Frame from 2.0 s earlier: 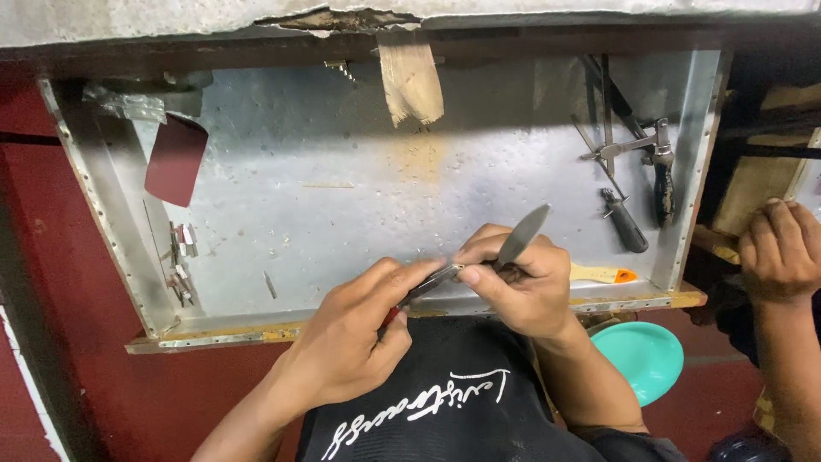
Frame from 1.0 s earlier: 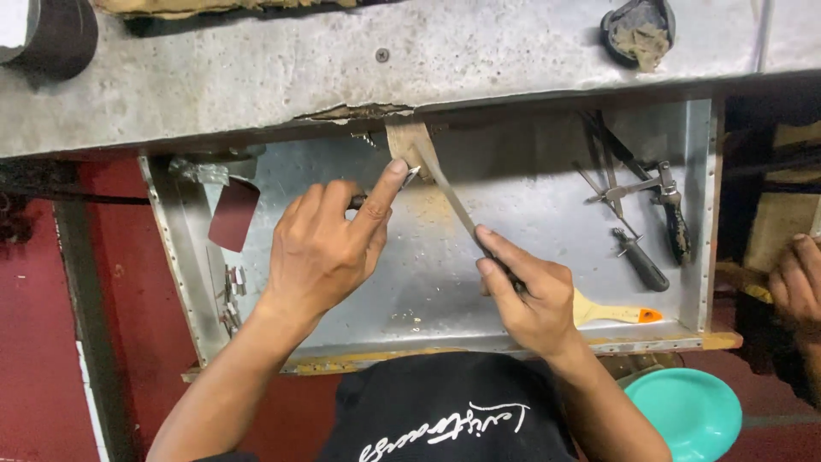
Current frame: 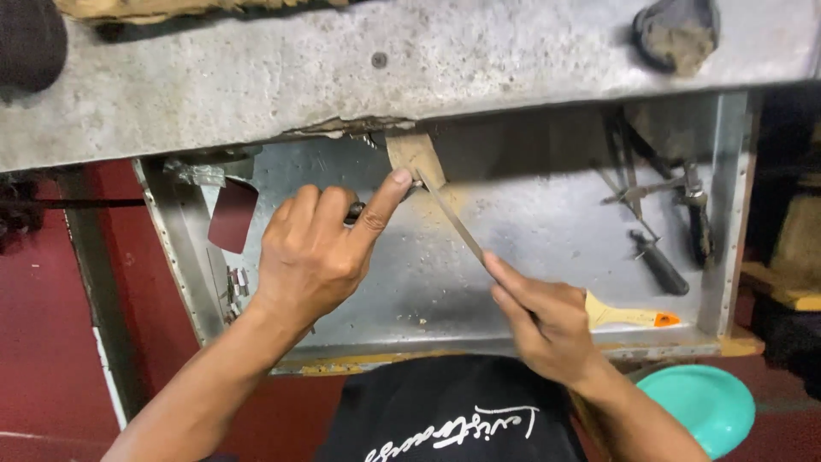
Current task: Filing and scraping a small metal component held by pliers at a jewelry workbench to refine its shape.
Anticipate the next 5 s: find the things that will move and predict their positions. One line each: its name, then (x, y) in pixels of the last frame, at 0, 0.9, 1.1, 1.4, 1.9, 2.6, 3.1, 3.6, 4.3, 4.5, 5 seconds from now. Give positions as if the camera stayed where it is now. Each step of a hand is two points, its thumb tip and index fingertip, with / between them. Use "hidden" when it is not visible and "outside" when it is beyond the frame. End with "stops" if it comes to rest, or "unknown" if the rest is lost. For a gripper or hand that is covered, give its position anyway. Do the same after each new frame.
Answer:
red-handled pliers: (358, 210) (354, 209) (355, 208) (354, 210) (409, 331) (419, 339) (387, 244) stops
metal hand file: (470, 239) (463, 225) (449, 219) (456, 229) (499, 270) (497, 222) (473, 223) (467, 229) (471, 235) (465, 214) (471, 217)
small metal jewelry component: (418, 184) (415, 180) hidden hidden hidden (475, 294) (418, 185) stops
left hand: (337, 203)/(402, 178) (331, 201)/(399, 174) (332, 202)/(400, 175) (334, 202)/(398, 176) (419, 347)/(454, 289) (405, 345)/(450, 289) (394, 259)/(406, 184) stops
right hand: (496, 287)/(491, 257) (488, 271)/(482, 235) (479, 271)/(478, 242) (483, 277)/(479, 247) (478, 302)/(480, 278) (489, 291)/(484, 281) (490, 276)/(491, 239) (481, 281)/(481, 241) (480, 286)/(482, 251) (474, 272)/(480, 234) (480, 276)/(485, 240)

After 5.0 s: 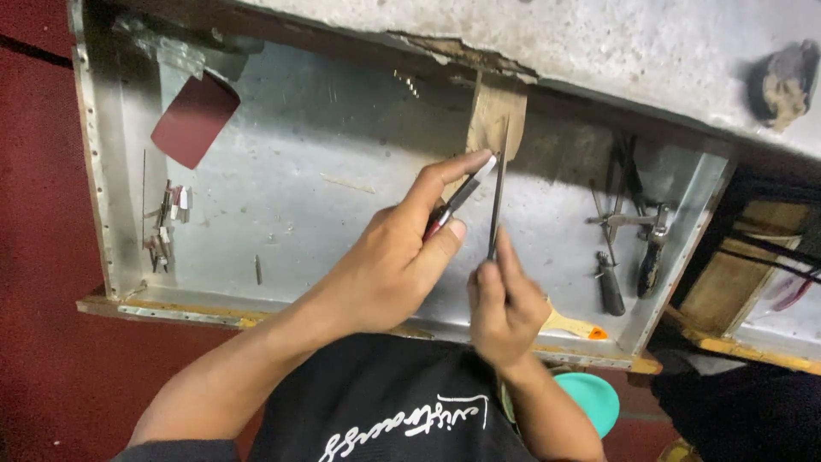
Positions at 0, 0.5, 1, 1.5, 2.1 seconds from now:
metal hand file: (496, 208) (504, 224) (497, 200) (494, 205) (514, 202)
right hand: (489, 269)/(505, 235) (509, 271)/(516, 233) (492, 261)/(505, 224) (482, 271)/(497, 236) (527, 254)/(531, 219)

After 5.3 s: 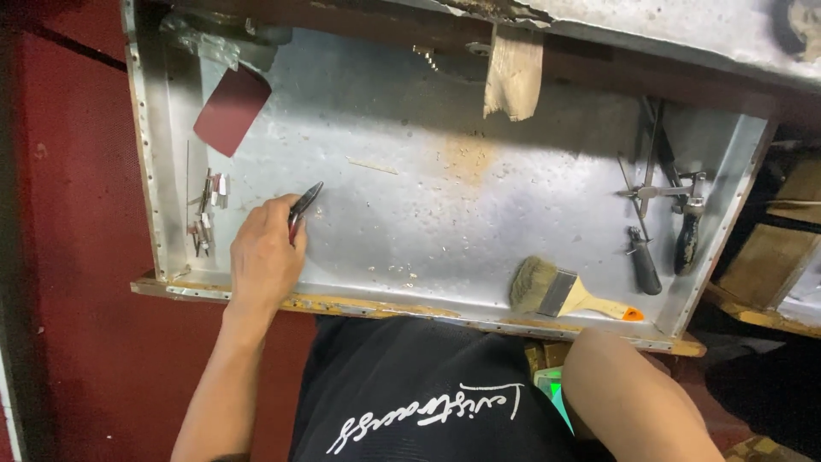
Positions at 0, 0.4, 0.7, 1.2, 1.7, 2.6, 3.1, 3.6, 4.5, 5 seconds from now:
red-handled pliers: (300, 210) (311, 217) (424, 228) (461, 253) (470, 268) (462, 256) (474, 274) (471, 189) (472, 139) (471, 142)
metal hand file: hidden hidden (675, 274) (609, 251) (602, 229) (619, 220) (651, 210) (540, 177) (516, 185) (522, 173)
small metal jewelry component: hidden hidden hidden (499, 280) (505, 278) (509, 271) (533, 257) (501, 167) (507, 111) (505, 114)
left hand: (302, 221)/(294, 202) (328, 234)/(321, 208) (448, 258)/(446, 225) (492, 279)/(490, 239) (501, 280)/(497, 244) (480, 274)/(499, 233) (460, 293)/(509, 244) (457, 221)/(488, 167) (443, 172)/(492, 106) (442, 170)/(489, 106)

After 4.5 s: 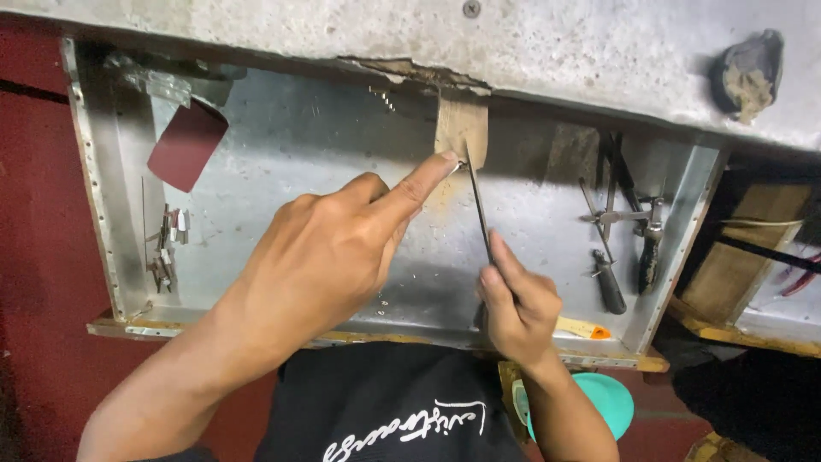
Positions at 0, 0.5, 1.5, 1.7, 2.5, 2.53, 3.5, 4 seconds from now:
red-handled pliers: (430, 190) (429, 193) (431, 194) (431, 193) (436, 317) (437, 317) (399, 199) (400, 196)
metal hand file: (482, 221) (488, 209) (502, 221) (487, 203) (526, 216) (524, 216) (492, 225) (480, 210)
small metal jewelry component: (463, 162) (462, 165) (464, 165) (463, 162) (494, 278) (495, 279) (470, 172) (466, 171)
left hand: (402, 221)/(448, 158) (401, 219)/(445, 157) (406, 218)/(444, 159) (405, 220)/(445, 160) (419, 342)/(483, 265) (418, 339)/(483, 264) (368, 194)/(455, 156) (368, 193)/(453, 155)
right hand: (489, 273)/(497, 237) (500, 255)/(505, 218) (514, 254)/(518, 224) (494, 252)/(503, 218) (503, 278)/(495, 265) (502, 277)/(494, 264) (503, 277)/(513, 246) (492, 267)/(505, 236)

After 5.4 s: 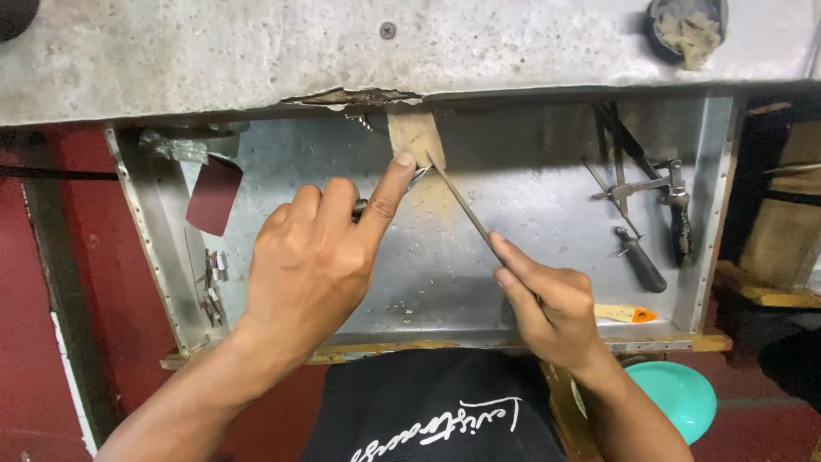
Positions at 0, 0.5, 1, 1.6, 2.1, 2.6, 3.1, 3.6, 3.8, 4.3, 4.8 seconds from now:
red-handled pliers: (363, 207) (365, 206) (370, 216) (377, 215) (380, 219) (386, 218) (382, 214) (394, 314) (395, 294) (397, 287) (350, 196)
metal hand file: (476, 222) (469, 216) (465, 210) (463, 209) (466, 210) (458, 194) (478, 194) (489, 204) (511, 176) (483, 191) (470, 226)
small metal jewelry component: (427, 168) (426, 170) (414, 169) (408, 169) (406, 171) (407, 171) (413, 171) (460, 276) (468, 251) (453, 252) (419, 164)
left hand: (329, 206)/(405, 156) (335, 205)/(405, 157) (372, 236)/(401, 162) (375, 236)/(398, 160) (381, 238)/(395, 163) (387, 238)/(396, 162) (382, 232)/(406, 157) (374, 339)/(446, 274) (376, 323)/(430, 259) (380, 298)/(426, 241) (340, 195)/(406, 157)
right hand: (497, 267)/(497, 233) (489, 261)/(491, 229) (488, 262)/(489, 226) (474, 259)/(478, 224) (477, 254)/(479, 217) (463, 253)/(471, 219) (496, 238)/(497, 203) (472, 263)/(473, 251) (476, 250)/(476, 243) (472, 248)/(469, 226) (498, 266)/(490, 230)

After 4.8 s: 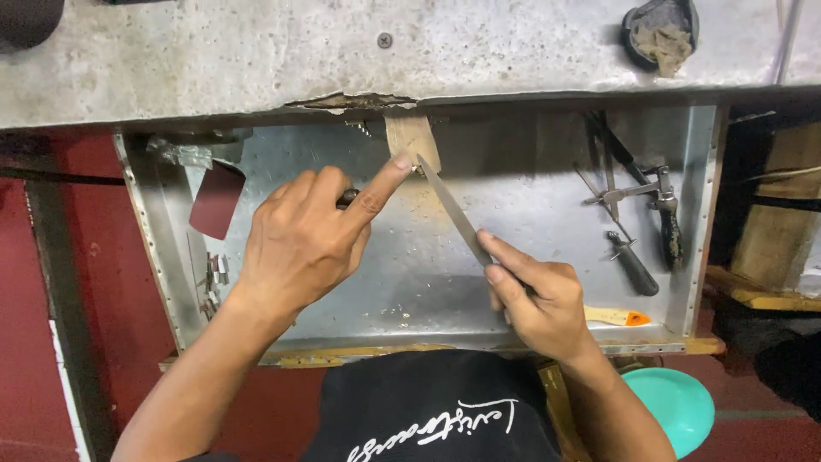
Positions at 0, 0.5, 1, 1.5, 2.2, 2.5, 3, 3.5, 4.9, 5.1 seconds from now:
red-handled pliers: (350, 198) (352, 195) (354, 197) (353, 194) (339, 192) (332, 196) (337, 197) (350, 203) (361, 194) (362, 197)
metal hand file: (464, 228) (448, 197) (459, 219) (450, 193) (460, 187) (460, 192) (459, 188) (455, 218) (459, 203) (461, 206)
small metal jewelry component: (416, 168) (417, 164) (419, 165) (420, 166) (405, 160) (397, 162) (404, 163) hidden hidden hidden
left hand: (341, 197)/(404, 160) (344, 191)/(406, 157) (330, 195)/(407, 155) (320, 198)/(406, 153) (343, 193)/(398, 147) (338, 199)/(389, 151) (344, 194)/(396, 154) (347, 202)/(405, 160) (334, 193)/(416, 157) (334, 194)/(416, 158)
right hand: (491, 268)/(484, 232) (477, 245)/(474, 214) (487, 258)/(478, 232) (478, 239)/(470, 214) (494, 228)/(482, 195) (492, 228)/(478, 195) (491, 225)/(480, 185) (475, 248)/(475, 215) (478, 243)/(478, 212) (477, 239)/(478, 209)

